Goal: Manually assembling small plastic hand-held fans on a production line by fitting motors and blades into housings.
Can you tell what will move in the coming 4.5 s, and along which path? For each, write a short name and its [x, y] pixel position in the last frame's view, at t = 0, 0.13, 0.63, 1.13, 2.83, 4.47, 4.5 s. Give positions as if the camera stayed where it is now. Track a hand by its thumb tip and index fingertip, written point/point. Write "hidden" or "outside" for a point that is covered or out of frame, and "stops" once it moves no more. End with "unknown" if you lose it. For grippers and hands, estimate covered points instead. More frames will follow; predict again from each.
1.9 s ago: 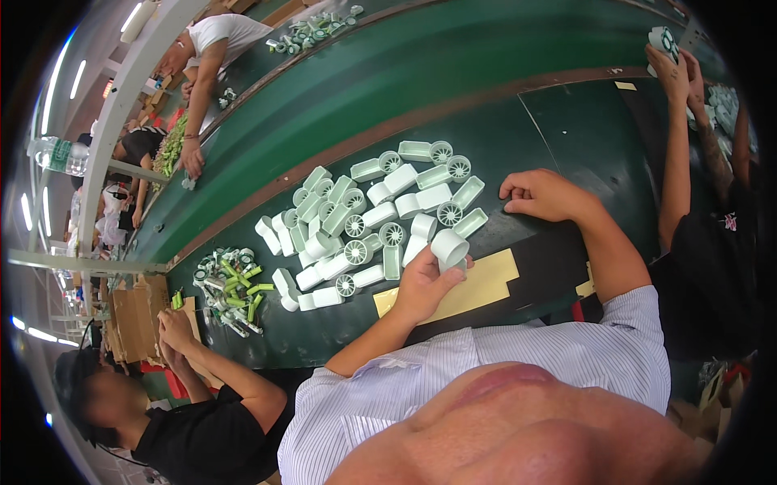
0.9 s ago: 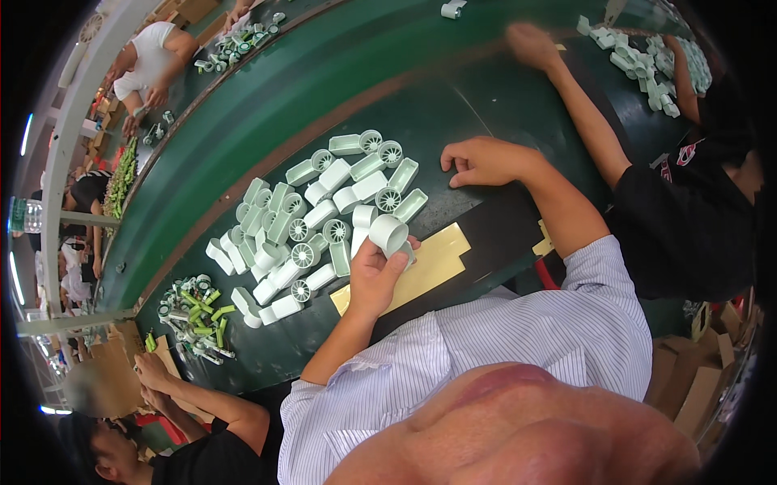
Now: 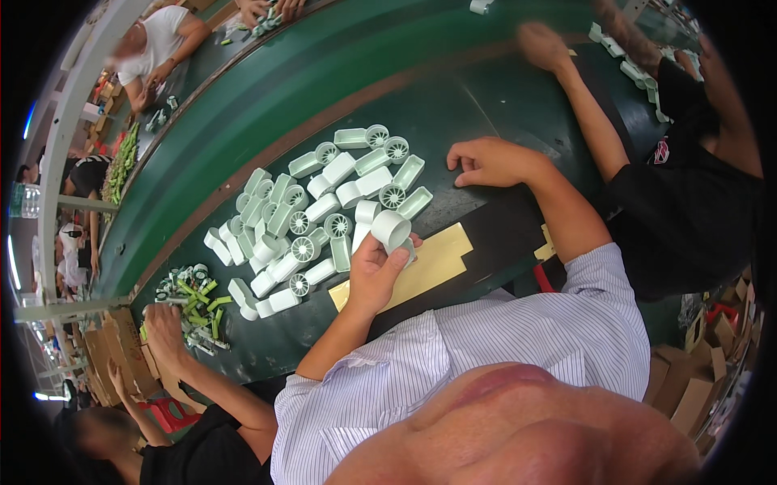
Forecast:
left hand: [405, 250]/[403, 228] [408, 248]/[407, 229] [409, 249]/[408, 229] [409, 248]/[407, 228] [412, 251]/[409, 227] [383, 236]/[402, 218] [384, 237]/[402, 218]

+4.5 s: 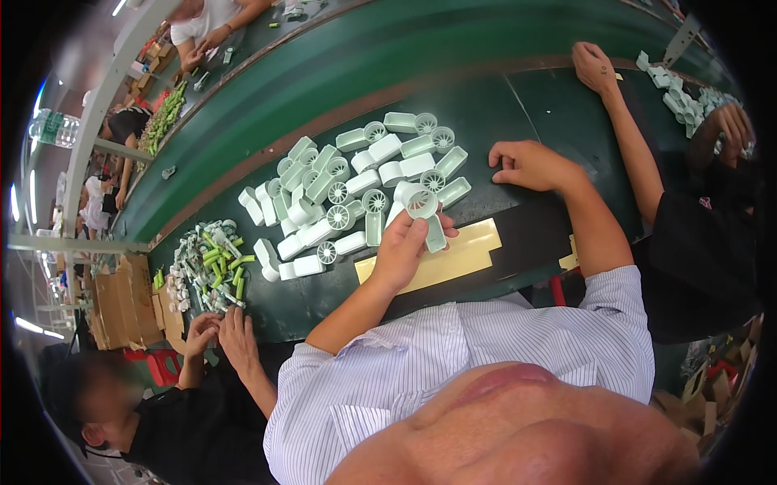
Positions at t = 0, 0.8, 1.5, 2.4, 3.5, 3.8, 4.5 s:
mint green fan housing: [427, 217] [428, 221] [430, 220] [425, 176] [419, 160] [421, 154] [445, 162]
fan motor assembly with wired green battery: hidden [481, 5] [495, 31] [509, 157] [456, 186] [444, 176] [464, 222]
left hand: [418, 218]/[437, 205] [428, 229]/[441, 212] [422, 228]/[443, 214] [468, 187]/[450, 164] [401, 153]/[432, 141] [439, 165]/[437, 144] [466, 190]/[466, 156]
right hand: [499, 180]/[498, 165] [475, 7]/[481, 9] [494, 43]/[496, 31] [489, 147]/[484, 140] [472, 199]/[469, 177] [471, 199]/[461, 183] [467, 177]/[460, 142]

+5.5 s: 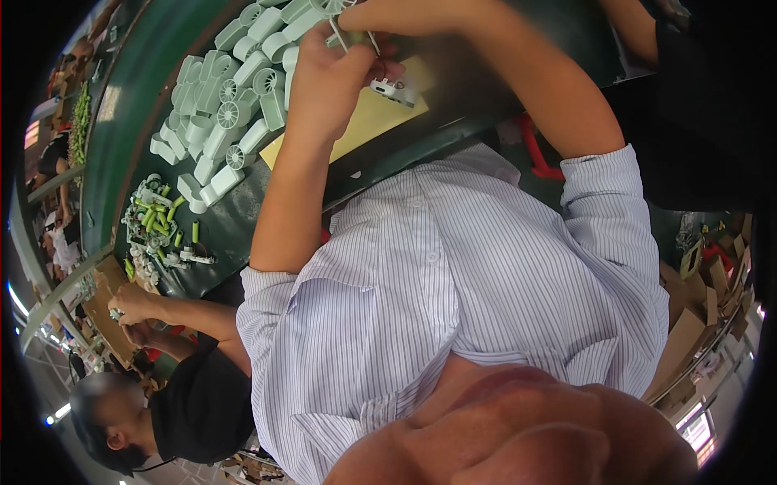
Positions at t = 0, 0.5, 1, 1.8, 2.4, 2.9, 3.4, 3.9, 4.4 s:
mint green fan housing: [350, 22] [369, 65] [385, 63] [388, 77] [390, 73] [390, 73] [388, 79] [385, 61] [383, 70]
fan motor assembly with wired green battery: [388, 87] [372, 152] [395, 155] [400, 150] [397, 152] [407, 152] [415, 155] [414, 153] [420, 157]
left hand: [366, 45]/[363, 27] [374, 93]/[388, 86] [389, 92]/[393, 84] [394, 92]/[394, 80] [395, 89]/[392, 80] [398, 87]/[393, 80] [401, 90]/[392, 81] [396, 86]/[399, 70] [398, 87]/[393, 79]
right hand: [353, 25]/[338, 2] [446, 101]/[432, 89] [455, 69]/[441, 59] [393, 65]/[375, 70] [409, 67]/[388, 71] [400, 59]/[376, 50] [381, 59]/[379, 47] [394, 55]/[377, 32] [391, 58]/[371, 41]

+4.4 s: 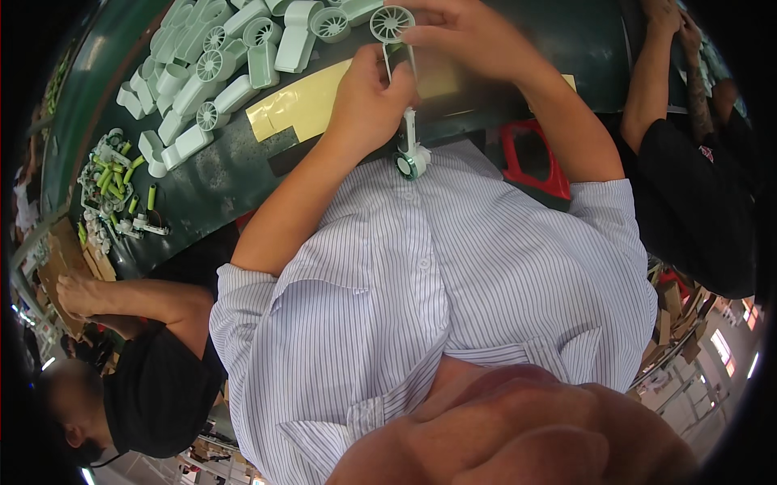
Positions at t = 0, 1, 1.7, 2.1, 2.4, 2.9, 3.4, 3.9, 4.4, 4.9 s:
mint green fan housing: [395, 44] [409, 27] [342, 29] [340, 26] [336, 27] [348, 27] [351, 16] [351, 18] [352, 16] [372, 30]
fan motor assembly with wired green battery: [412, 143] [413, 121] [407, 41] outside outside [430, 13] [392, 2] [384, 4] [373, 2] [355, 41]
small black foam pad: [398, 57] [413, 42] [359, 41] [368, 31] [368, 31] hidden hidden hidden hidden hidden
left hand: [407, 65]/[400, 56] [394, 37]/[415, 30] [330, 50]/[353, 10] [353, 48]/[357, 11] [355, 47]/[359, 12] [366, 50]/[361, 15] [367, 46]/[363, 16] [366, 45]/[358, 12] [366, 46]/[357, 20] [343, 39]/[353, 2]
right hand: [412, 32]/[390, 11] [422, 8]/outside [431, 34]/[388, 38] [426, 40]/[414, 9] [421, 41]/[420, 13] [414, 49]/[417, 17] [403, 42]/[409, 6] [397, 43]/[399, 9] [386, 42]/[386, 9] [407, 45]/outside

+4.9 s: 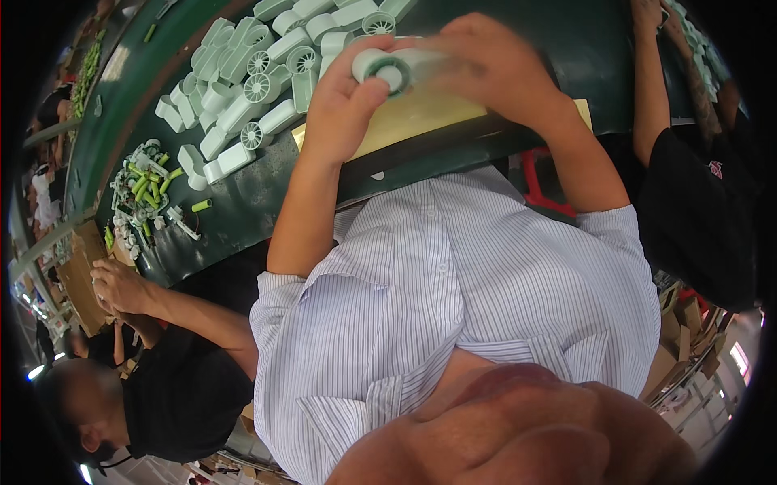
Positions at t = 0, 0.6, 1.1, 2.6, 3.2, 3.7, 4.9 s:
mint green fan housing: [410, 65] [431, 69] [440, 61] [730, 229] outside outside hidden
fan motor assembly with wired green battery: [396, 75] [401, 96] [407, 88] [751, 297] hidden hidden hidden
left hand: [387, 74]/[392, 38] [426, 106]/[403, 48] [427, 97]/[413, 44] [336, 40]/[376, 33] [363, 53]/[402, 53] [392, 71]/[415, 67] [366, 65]/[361, 46]
right hand: [441, 80]/[422, 35] [457, 94]/[446, 39] [460, 91]/[457, 42] unknown

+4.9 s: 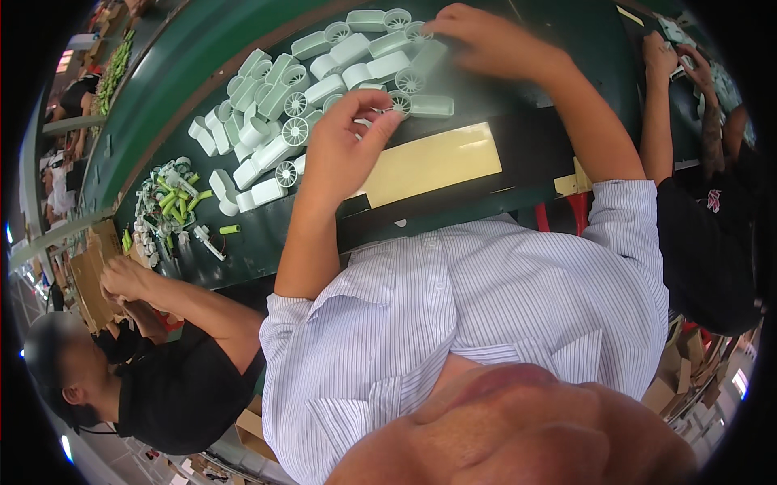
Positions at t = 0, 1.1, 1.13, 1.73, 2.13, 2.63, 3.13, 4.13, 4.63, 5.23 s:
mint green fan housing: [420, 68] [310, 134] [303, 136] [370, 111] [425, 107] [432, 93] [421, 98] [453, 107] [461, 117] [456, 124]
fan motor assembly with wired green battery: hidden outside outside [450, 139] [514, 152] [497, 144] [475, 182] [455, 203] [474, 207] [470, 206]
left hand: [396, 122]/[392, 102] [345, 127]/[326, 112] [338, 125]/[317, 112] [399, 88]/[391, 82] [445, 87]/[447, 81] [438, 75]/[453, 81] [456, 116]/[435, 83] [451, 143]/[449, 122] [462, 151]/[464, 142] [454, 155]/[461, 144]
right hand: [454, 56]/[435, 34] outside outside [444, 127]/[440, 110] [481, 131]/[486, 114] [487, 139]/[481, 122] [478, 147]/[471, 128] [479, 122]/[463, 95] [515, 132]/[489, 122] [508, 136]/[497, 128]

